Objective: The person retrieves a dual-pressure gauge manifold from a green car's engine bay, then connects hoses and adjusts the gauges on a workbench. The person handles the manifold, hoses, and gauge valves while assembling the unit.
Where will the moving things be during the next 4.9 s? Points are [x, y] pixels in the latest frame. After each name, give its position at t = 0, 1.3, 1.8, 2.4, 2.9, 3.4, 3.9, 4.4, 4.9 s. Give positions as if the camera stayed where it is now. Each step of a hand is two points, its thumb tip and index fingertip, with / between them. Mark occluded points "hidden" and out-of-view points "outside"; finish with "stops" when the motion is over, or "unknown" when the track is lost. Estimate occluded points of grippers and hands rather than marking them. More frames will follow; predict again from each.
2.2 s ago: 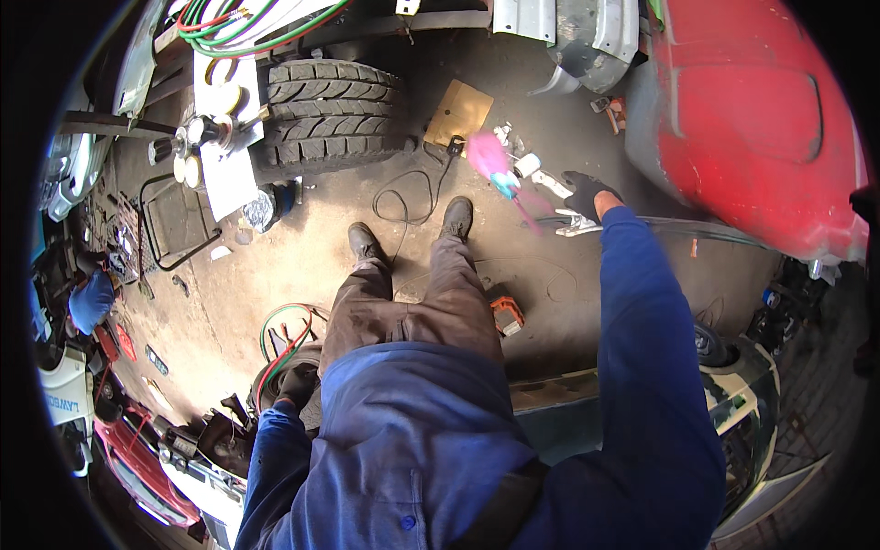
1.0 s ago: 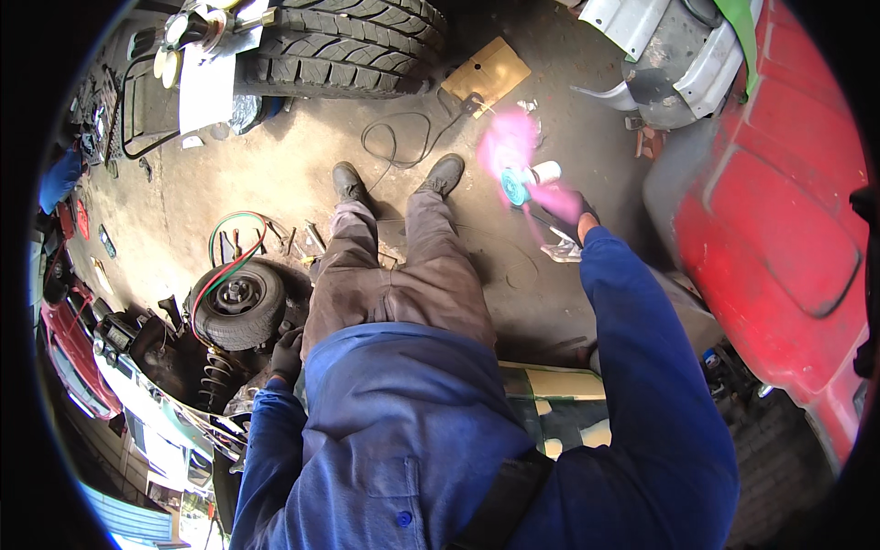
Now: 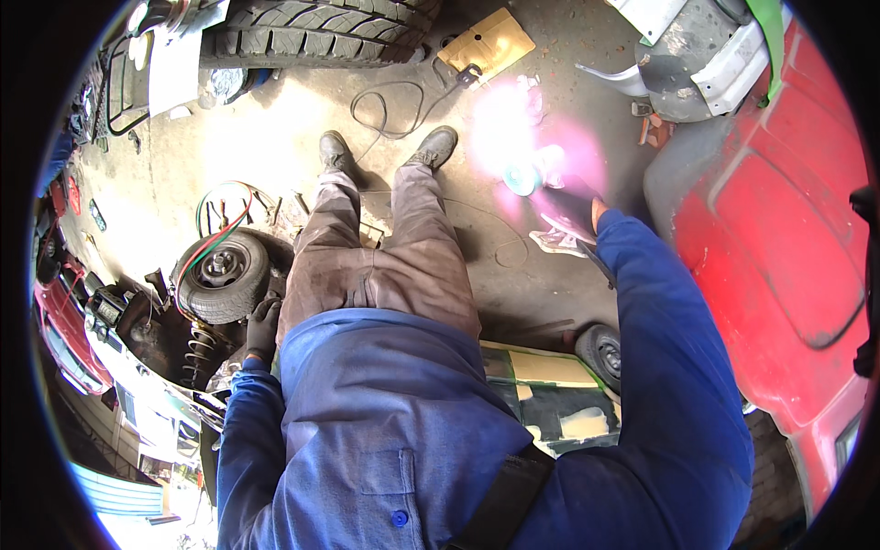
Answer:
left hand: [276, 305]/[279, 300] [242, 270]/[246, 265] [182, 177]/[189, 174] [182, 182]/[188, 180] [195, 263]/[197, 260] [212, 292]/[215, 290] [218, 301]/[220, 297] [221, 298]/[223, 293] [217, 266]/[221, 263]
right hand: [537, 182]/[537, 193] [688, 252]/[696, 242] [369, 248]/[395, 222] [576, 338]/[575, 324] [599, 197]/[614, 157] [569, 188]/[572, 132] [537, 173]/[540, 153] [535, 172]/[540, 148] [666, 170]/[690, 143]

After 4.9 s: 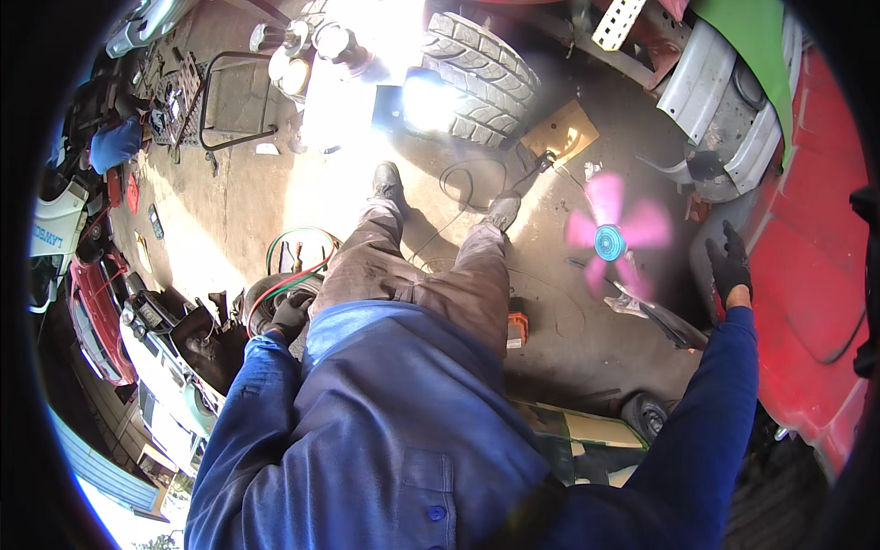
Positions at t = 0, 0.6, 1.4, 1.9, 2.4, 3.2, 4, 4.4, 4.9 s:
gas regulator with black knob: [279, 48] [279, 48] [279, 48] [279, 48] [279, 48] [279, 48] [287, 51] [209, 103] [184, 138]
left hand: [312, 301]/[314, 299] [258, 175]/[254, 162] [279, 135]/[285, 119] [262, 136]/[269, 122] [263, 172]/[264, 161] [279, 92]/[270, 65] [314, 46]/[308, 36] [237, 95]/[232, 81] [208, 134]/[205, 119]
right hand: [707, 243]/[723, 219] [409, 208]/[426, 196] [394, 127]/[442, 96] [354, 34]/outside outside outside [306, 30]/outside [313, 29]/[321, 26] [276, 71]/[277, 74]

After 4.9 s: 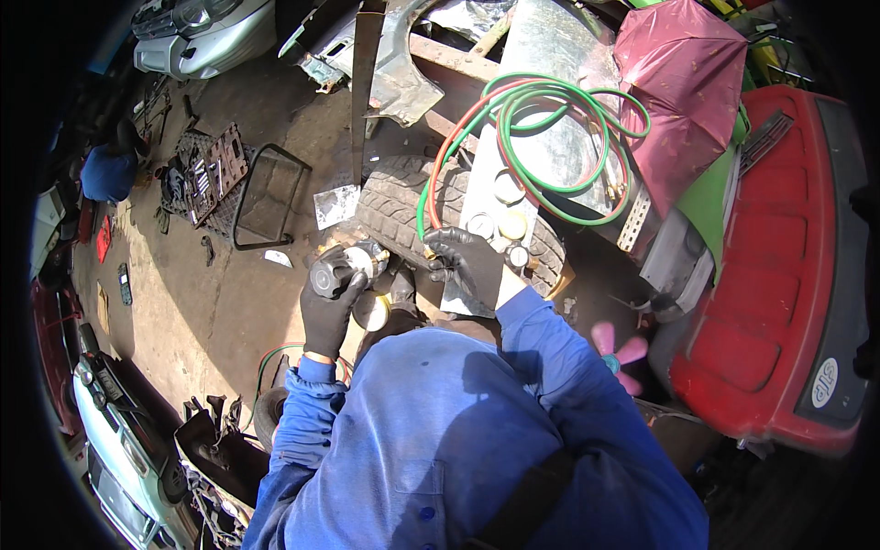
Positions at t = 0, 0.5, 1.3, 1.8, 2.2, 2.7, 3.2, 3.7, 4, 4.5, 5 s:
gas regulator with black knob: [345, 278] [344, 281] [334, 290] [335, 291] [347, 291] [370, 290] [347, 289] [342, 280] [335, 289] [339, 276] [362, 273]
coiled red and green twin hose: [550, 144] [544, 146] [531, 151] [542, 152] [549, 152] [558, 151] [545, 141] [548, 138] [546, 137] [537, 137] [546, 141]
left hand: [359, 278]/[345, 257] [368, 284]/[345, 253] [358, 283]/[333, 259] [353, 284]/[336, 268] [367, 286]/[348, 268] [383, 285]/[364, 266] [362, 280]/[349, 268] [366, 280]/[347, 263] [360, 289]/[341, 270] [364, 278]/[345, 257] [386, 277]/[368, 252]
right hand: [436, 243]/[426, 241] [456, 245]/[440, 245] [391, 247]/[388, 244] [389, 248]/[384, 250] [397, 256]/[393, 255] [420, 224]/[418, 227] [597, 157]/[590, 149] [401, 229]/[402, 218] [423, 235]/[417, 228] [470, 237]/[442, 236] [480, 242]/[474, 236]

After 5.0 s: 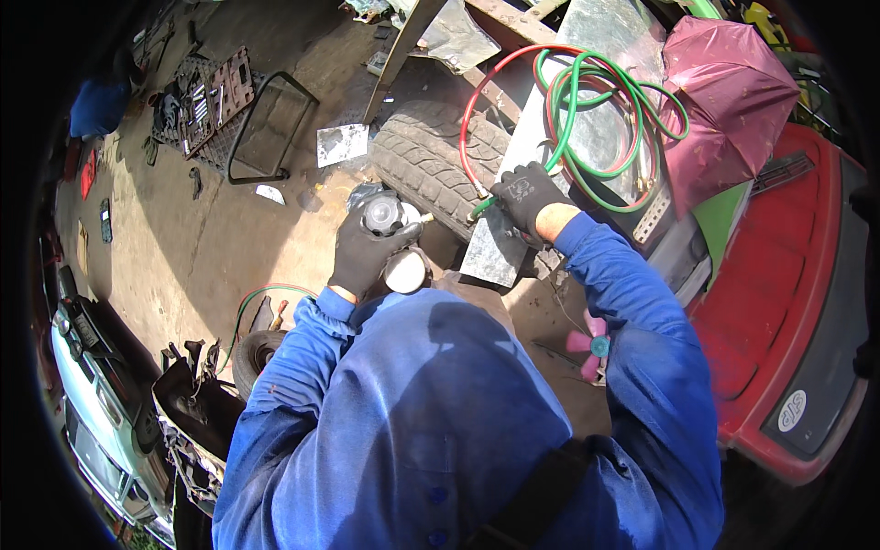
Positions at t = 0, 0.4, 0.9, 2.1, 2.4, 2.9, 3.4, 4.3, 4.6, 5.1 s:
gas regulator with black knob: [390, 225] [371, 232] [362, 250] [403, 266] [409, 268] [415, 268] [423, 269] [430, 281] [430, 271] [431, 263]
coiled red and green twin hose: [600, 124] [600, 123] [599, 129] [614, 146] [614, 145] [613, 143] [610, 141] [618, 147] [615, 139] [621, 138]
left hand: [414, 232]/[395, 202] [390, 233]/[371, 197] [386, 251]/[356, 207] [443, 280]/[417, 218] [451, 284]/[425, 223] [455, 286]/[432, 232] [460, 288]/[438, 229] [462, 296]/[448, 243] [461, 290]/[447, 234] [458, 280]/[447, 230]
right hand: [511, 208]/[504, 201] [533, 214]/[527, 186] [523, 230]/[500, 208] [489, 254]/[490, 227] [488, 258]/[490, 226] [485, 256]/[493, 229] [493, 264]/[492, 230] [490, 273]/[494, 248] [489, 266]/[491, 237] [489, 258]/[490, 232]

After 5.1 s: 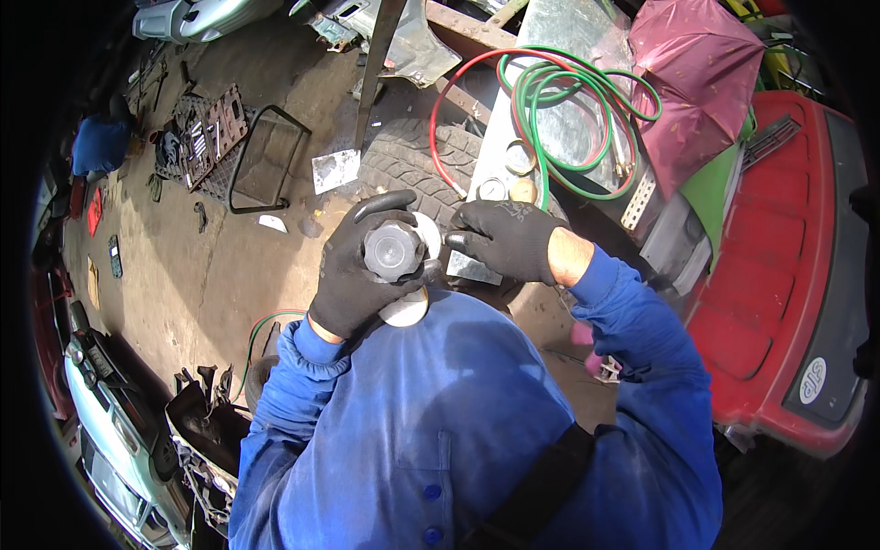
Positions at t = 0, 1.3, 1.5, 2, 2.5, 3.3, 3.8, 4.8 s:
gas regulator with black knob: [400, 254] [401, 242] [407, 252] [407, 253] [406, 251] [409, 215] [408, 206] [373, 243]
left hand: [428, 269]/[411, 222] [432, 261]/[417, 218] [435, 264]/[421, 224] [438, 268]/[423, 223] [431, 267]/[419, 225] [435, 217]/[408, 185] [423, 200]/[408, 191] [391, 244]/[375, 220]
right hand: [460, 248]/[462, 227] [467, 247]/[462, 222] [468, 246]/[465, 222] [468, 257]/[467, 233] [459, 248]/[468, 231] [502, 200]/[505, 159] [528, 236]/[535, 209] [437, 134]/[447, 135]

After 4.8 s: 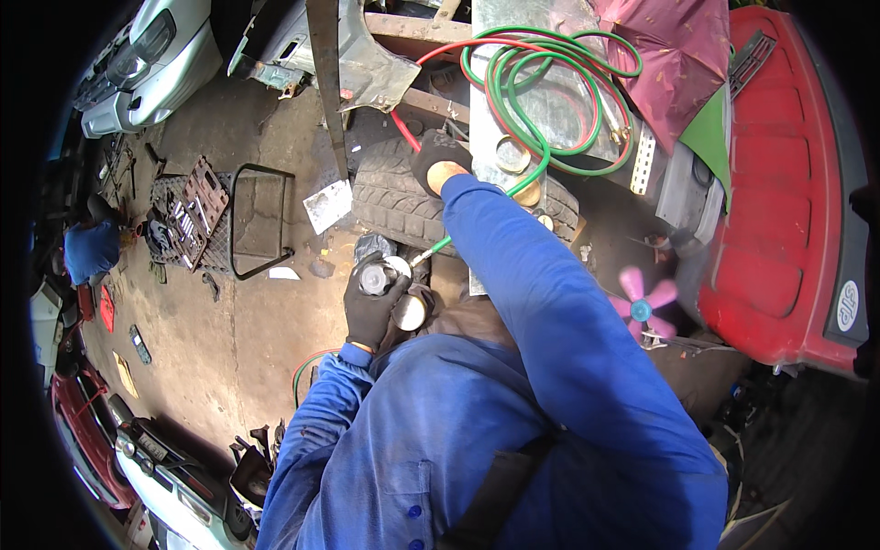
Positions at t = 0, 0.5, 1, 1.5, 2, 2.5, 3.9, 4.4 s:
gas regulator with black knob: [386, 283] [389, 257] [434, 141] [413, 199] [412, 200] [413, 199] [471, 202] [501, 211]
gas regulator with brass stem and labelled knob: [535, 210] [535, 210] [535, 210] [535, 210] [535, 210] [544, 229] [605, 260] [588, 263]
coiled red and green twin hose: [546, 99] [564, 96] [613, 109] [567, 107] [564, 106] [572, 110] [581, 110] [602, 119]
left hand: [406, 281]/[382, 259] [404, 251]/[387, 237] [466, 140]/[443, 126] [431, 191]/[418, 185] [427, 210]/[412, 192] [419, 235]/[390, 214] [485, 199]/[448, 194] [473, 222]/[443, 192]
right hand: [419, 152]/[430, 148] [642, 48]/[637, 51] [780, 86]/[778, 81] [591, 221]/[591, 198] [520, 240]/[541, 205] [534, 249]/[543, 215] [588, 279]/[594, 234] [571, 281]/[571, 235]

